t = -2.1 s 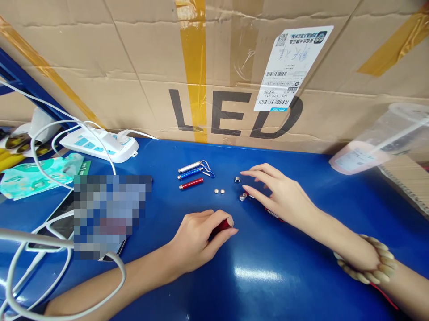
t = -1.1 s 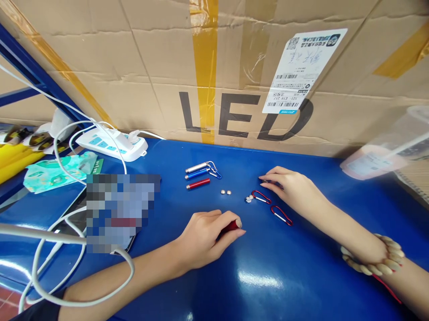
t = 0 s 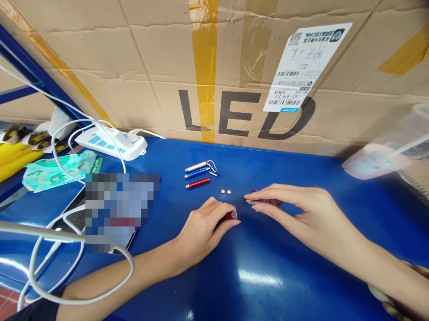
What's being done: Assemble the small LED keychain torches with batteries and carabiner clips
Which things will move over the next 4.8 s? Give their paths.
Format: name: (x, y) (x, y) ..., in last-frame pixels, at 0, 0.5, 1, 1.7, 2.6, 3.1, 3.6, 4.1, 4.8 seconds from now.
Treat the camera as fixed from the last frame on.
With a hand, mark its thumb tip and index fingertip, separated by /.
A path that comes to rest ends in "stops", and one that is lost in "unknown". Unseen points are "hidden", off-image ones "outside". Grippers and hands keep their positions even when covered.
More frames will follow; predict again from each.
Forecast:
red torch body: (227, 217) (230, 220) (229, 218) (235, 225) (234, 227) (233, 217) (234, 219) (235, 218) (235, 227)
silver torch end cap: (253, 202) (272, 191) (242, 218) (244, 225) (241, 227) (241, 215) (244, 219) (243, 217) (245, 228)
left hand: (236, 216)/(236, 219) (240, 222)/(237, 226) (237, 217)/(236, 221) (238, 225)/(241, 230) (236, 230)/(237, 231) (236, 220)/(242, 214) (237, 222)/(242, 219) (239, 223)/(247, 214) (237, 227)/(243, 229)
right hand: (255, 205)/(245, 201) (272, 191)/(263, 188) (245, 220)/(245, 221) (243, 223)/(249, 228) (243, 225)/(250, 241) (241, 216)/(251, 229) (244, 222)/(260, 234) (247, 216)/(252, 218) (244, 220)/(251, 225)

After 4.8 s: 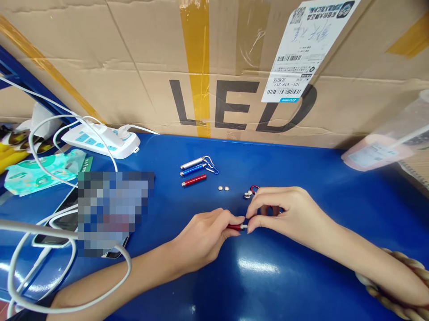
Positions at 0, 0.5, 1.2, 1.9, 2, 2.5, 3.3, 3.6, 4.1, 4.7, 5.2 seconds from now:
red torch body: (233, 226) (235, 230) (234, 227) (227, 215) (230, 219) (232, 225) (233, 231) (233, 228) (224, 215) (229, 220) (231, 227)
silver torch end cap: (244, 226) (244, 229) (242, 227) (238, 215) (241, 220) (245, 226) (240, 228) (242, 227) (237, 213) (241, 220) (240, 226)
left hand: (235, 226)/(241, 228) (237, 228)/(237, 238) (236, 228)/(240, 230) (227, 217)/(238, 215) (230, 220)/(241, 218) (236, 229)/(242, 229) (233, 228)/(235, 238) (236, 229)/(244, 227) (228, 217)/(237, 213) (230, 220)/(241, 218) (232, 227)/(233, 236)
right hand: (243, 219)/(250, 223) (245, 223)/(246, 233) (241, 226)/(250, 249) (252, 216)/(244, 214) (257, 211)/(247, 219) (260, 215)/(254, 226) (239, 225)/(244, 229) (238, 229)/(244, 231) (244, 219)/(242, 209) (257, 212)/(249, 221) (243, 218)/(245, 226)

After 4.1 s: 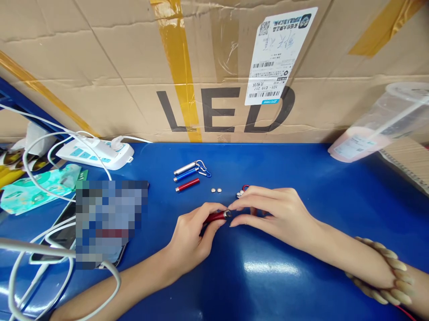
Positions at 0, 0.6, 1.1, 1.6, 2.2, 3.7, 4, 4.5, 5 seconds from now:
red torch body: (216, 217) (220, 221) (223, 228) (225, 228) (222, 224) (225, 223) (225, 231) (224, 228) (225, 220)
silver torch end cap: (227, 214) (231, 220) (231, 226) (231, 226) (232, 224) (234, 222) (235, 230) (231, 228) (232, 219)
left hand: (220, 218)/(228, 213) (221, 221)/(232, 218) (224, 227)/(225, 236) (225, 228)/(232, 229) (227, 228)/(232, 223) (225, 224)/(235, 225) (226, 231)/(235, 237) (226, 229)/(235, 225) (226, 225)/(236, 213)
right hand: (232, 219)/(231, 209) (243, 211)/(238, 220) (233, 218)/(236, 225) (231, 223)/(235, 227) (233, 222)/(236, 223) (240, 216)/(245, 222) (244, 217)/(244, 229) (234, 224)/(244, 239) (234, 218)/(238, 232)

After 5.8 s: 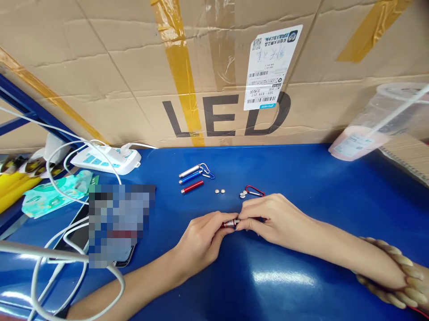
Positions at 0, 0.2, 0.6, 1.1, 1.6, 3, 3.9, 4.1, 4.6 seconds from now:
red torch body: (227, 224) (226, 226) (228, 221) (222, 213) (214, 208) (228, 223) (227, 222) (230, 224) (230, 224)
silver torch end cap: (236, 222) (234, 225) (233, 217) (232, 209) (221, 203) (238, 221) stops
left hand: (231, 225)/(240, 220) (228, 227)/(239, 221) (230, 223)/(241, 216) (226, 215)/(234, 210) (221, 207)/(227, 202) (233, 224)/(238, 224) (233, 223)/(237, 219) (232, 225)/(237, 223) (231, 224)/(238, 223)
right hand: (238, 218)/(240, 232) (231, 225)/(245, 243) (229, 224)/(242, 240) (236, 214)/(234, 205) (245, 201)/(241, 207) (238, 218)/(241, 222) (237, 218)/(242, 221) (243, 214)/(247, 230) (229, 222)/(247, 240)

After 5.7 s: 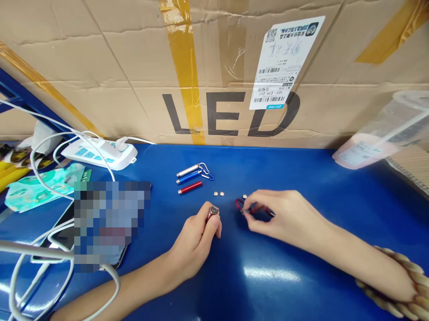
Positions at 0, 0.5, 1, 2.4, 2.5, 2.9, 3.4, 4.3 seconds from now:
red torch body: (211, 215) (206, 223) (216, 223) (212, 208) (214, 207) (213, 204) (196, 205) (190, 186)
red torch body: (190, 187) (190, 187) (190, 187) (190, 187) (190, 187) (190, 187) (196, 191) (207, 199)
silver torch end cap: (214, 210) (208, 215) (218, 216) (221, 205) (222, 206) (220, 201) (212, 193) (201, 182)
red carabiner clip: (244, 208) (227, 225) (236, 209) (232, 207) (230, 207) (226, 202) (220, 202) (212, 178)
left hand: (217, 214)/(216, 232) (218, 219)/(212, 230) (224, 223)/(220, 235) (217, 209)/(221, 201) (213, 206)/(215, 202) (209, 202)/(215, 199) (202, 198)/(204, 201) (200, 202)/(199, 201)
right hand: (249, 212)/(244, 213) (236, 231)/(225, 214) (244, 214)/(232, 207) (237, 216)/(224, 196) (238, 213)/(225, 200) (217, 210)/(207, 189) (213, 205)/(209, 202) (206, 178)/(208, 179)

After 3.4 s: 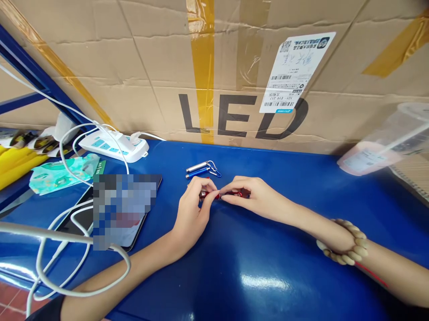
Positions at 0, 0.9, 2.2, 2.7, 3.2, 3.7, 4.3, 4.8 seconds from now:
red torch body: (209, 194) (202, 179) stops
red torch body: (205, 186) (215, 193) (228, 201) (231, 208) (225, 204) (228, 207) (232, 213) (226, 201)
silver torch end cap: (223, 186) (212, 176) stops
red carabiner clip: (231, 193) (222, 173) stops
button cell battery: (224, 189) (224, 189) (236, 200) hidden hidden hidden hidden hidden
left hand: (213, 190)/(215, 192) (209, 195)/(208, 195) (225, 204)/(235, 199) (230, 211)/(236, 208) (229, 207)/(230, 200) (233, 209)/(233, 207) (237, 215)/(238, 211) (228, 205)/(232, 202)
right hand: (222, 198)/(218, 196) (215, 174)/(217, 175) (240, 200)/(238, 201) (240, 209)/(235, 213) (242, 190)/(236, 190) (240, 194)/(239, 195) (240, 194)/(238, 196) (245, 197)/(237, 201)

